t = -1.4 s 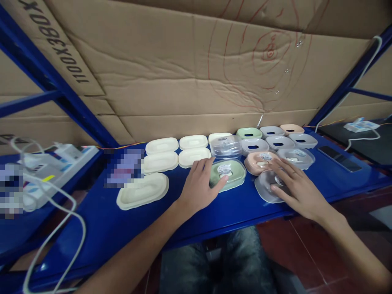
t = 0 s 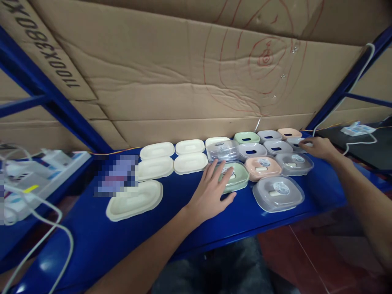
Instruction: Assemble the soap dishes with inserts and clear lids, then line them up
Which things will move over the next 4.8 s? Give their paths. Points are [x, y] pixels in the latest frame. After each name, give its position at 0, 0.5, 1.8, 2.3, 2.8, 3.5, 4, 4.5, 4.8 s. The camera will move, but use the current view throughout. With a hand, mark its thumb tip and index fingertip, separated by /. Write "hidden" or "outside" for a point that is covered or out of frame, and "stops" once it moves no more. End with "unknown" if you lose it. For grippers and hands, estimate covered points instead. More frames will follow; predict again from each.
grey slotted soap dish: [298, 144] [296, 145] [156, 145] [157, 146] [150, 137] [178, 160] [184, 162] [186, 163] [187, 164]
cream soap dish insert: [135, 200] [135, 200] [135, 200] [156, 204] [172, 165] [186, 156] [188, 158] [191, 158] [193, 159]
left hand: [235, 193]/[234, 170] [235, 193]/[233, 170] [155, 143]/[154, 138] [152, 141]/[151, 138] [129, 129]/[141, 129] [177, 148]/[177, 146] [182, 151]/[180, 150] [181, 153]/[181, 144] [183, 153]/[182, 145]
right hand: [300, 142]/[301, 145] [293, 145]/[297, 146] [155, 223]/[154, 211] [169, 217]/[170, 206] [184, 178]/[181, 177] [192, 155]/[205, 137] [198, 153]/[205, 144] [202, 149]/[202, 138] [206, 147]/[206, 141]

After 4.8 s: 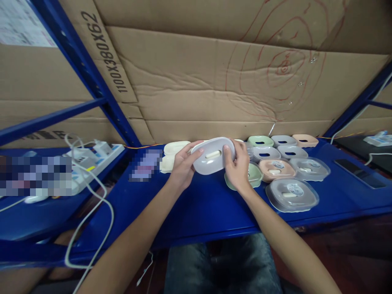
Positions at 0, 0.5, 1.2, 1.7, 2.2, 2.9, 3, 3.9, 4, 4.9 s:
grey slotted soap dish: [213, 156] [214, 158] [216, 158] [216, 158] [201, 148] [204, 152] [204, 153] [211, 156] [211, 158] [206, 160]
cream soap dish insert: [213, 155] [216, 158] [217, 158] [218, 157] [202, 149] [204, 152] [204, 153] [212, 156] [213, 157] hidden
clear lid with sticker: [234, 151] [234, 151] [234, 151] [234, 151] [234, 151] [235, 148] [235, 148] [209, 152] [209, 153] [206, 157]
left hand: [207, 148]/[204, 143] [200, 147]/[213, 147] [215, 156]/[217, 147] [213, 159]/[214, 151] [193, 145]/[193, 140] [194, 144]/[198, 143] [193, 144]/[199, 143] [198, 144]/[208, 143] [198, 145]/[207, 144] [198, 142]/[210, 145]
right hand: [226, 145]/[224, 140] [229, 145]/[225, 141] [231, 144]/[226, 142] [230, 143]/[227, 141] [233, 160]/[231, 142] [232, 155]/[233, 143] [232, 155]/[233, 143] [209, 169]/[208, 134] [208, 171]/[207, 139] [205, 179]/[204, 143]

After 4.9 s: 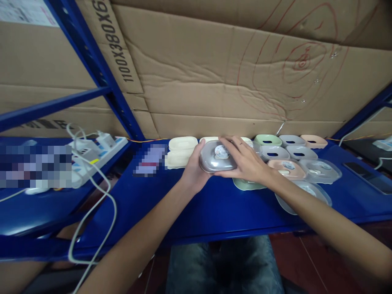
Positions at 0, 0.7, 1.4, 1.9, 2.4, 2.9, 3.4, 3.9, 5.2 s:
grey slotted soap dish: [217, 158] [216, 160] [223, 151] [224, 153] [210, 153] [217, 175] stops
clear lid with sticker: [219, 154] [215, 156] [222, 148] [223, 151] [210, 151] [218, 171] stops
left hand: [209, 138]/[220, 142] [201, 136]/[213, 141] [214, 146]/[214, 136] [220, 148]/[216, 143] [213, 149]/[202, 142] [216, 164]/[208, 167] [218, 170]/[212, 163] [207, 155]/[208, 155] unknown
right hand: [214, 177]/[214, 139] [211, 179]/[210, 140] [225, 143]/[223, 141] [225, 147]/[226, 143] [238, 172]/[237, 154] [236, 174]/[237, 157] [244, 166]/[243, 148] [232, 158]/[236, 144] [312, 156]/[310, 153]

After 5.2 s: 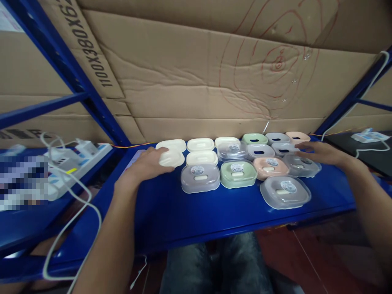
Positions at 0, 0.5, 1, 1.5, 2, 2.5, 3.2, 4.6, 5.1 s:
grey slotted soap dish: [285, 149] [284, 149] [287, 140] [227, 145] [200, 146] [207, 141] [194, 142] [191, 148] [192, 149]
cream soap dish insert: hidden [184, 146] [189, 145] [195, 149] [199, 147] [205, 141] [192, 142] [189, 148] [189, 149]
right hand: [295, 152]/[293, 149] [290, 149]/[297, 151] [306, 132]/[307, 131] [241, 128]/[237, 132] [217, 131]/[213, 138] [225, 130]/[223, 129] [213, 139]/[217, 138] [227, 156]/[229, 140] [226, 158]/[225, 138]

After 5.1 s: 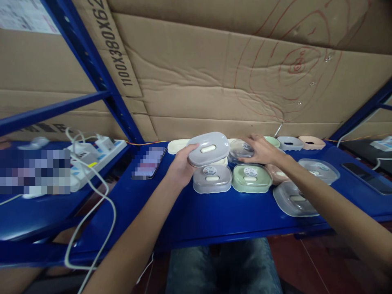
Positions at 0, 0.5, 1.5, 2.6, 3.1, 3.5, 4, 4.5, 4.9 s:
grey slotted soap dish: [208, 149] [207, 147] [214, 160] [216, 152] [176, 156] [180, 162] [183, 163] [166, 161] [166, 161]
cream soap dish insert: [208, 149] [209, 147] [219, 157] hidden hidden hidden hidden hidden hidden
clear lid with sticker: [241, 149] [244, 137] [218, 156] [217, 152] [177, 153] [180, 160] [184, 161] [166, 158] [166, 158]
cream soap dish insert: [222, 163] [222, 163] [222, 163] [222, 163] [222, 163] [222, 163] [222, 163] [210, 159] [210, 158]
left hand: [202, 144]/[204, 141] [199, 142]/[204, 139] [213, 144]/[220, 145] [209, 145]/[205, 136] [174, 142]/[173, 142] [174, 152]/[176, 151] [179, 152]/[183, 150] [179, 152]/[183, 147] [178, 151]/[182, 147]
right hand: [238, 159]/[237, 140] [237, 148]/[240, 127] [217, 179]/[209, 141] [222, 142]/[227, 142] [258, 145]/[256, 146] [229, 162]/[227, 158] [221, 159]/[217, 154] [217, 164]/[219, 151] [217, 159]/[217, 147]

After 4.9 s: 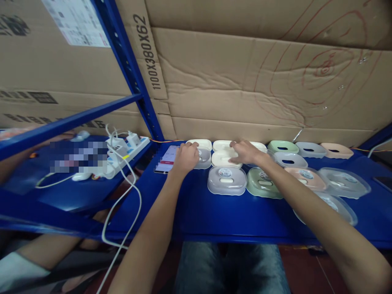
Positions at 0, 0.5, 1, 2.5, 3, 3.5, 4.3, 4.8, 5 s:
cream soap dish insert: [226, 158] [226, 149] [229, 140] [222, 150] [223, 150] [225, 149] [231, 151] [230, 152] [220, 145]
grey slotted soap dish: [290, 161] [290, 161] [290, 161] [290, 161] [291, 158] [291, 128] [232, 151] [231, 152] [220, 144]
left hand: [195, 150]/[198, 146] [195, 149]/[197, 146] [217, 137]/[216, 132] [211, 141]/[220, 140] [213, 144]/[219, 138] [212, 142]/[219, 137] [213, 139]/[224, 138] [224, 151]/[222, 140] [214, 145]/[212, 135]
right hand: [231, 160]/[232, 149] [232, 152]/[232, 144] [234, 134]/[237, 136] [290, 153]/[297, 154] [294, 156]/[302, 160] [299, 127]/[300, 130] [237, 146]/[247, 157] [239, 147]/[243, 155] [247, 152]/[247, 147]

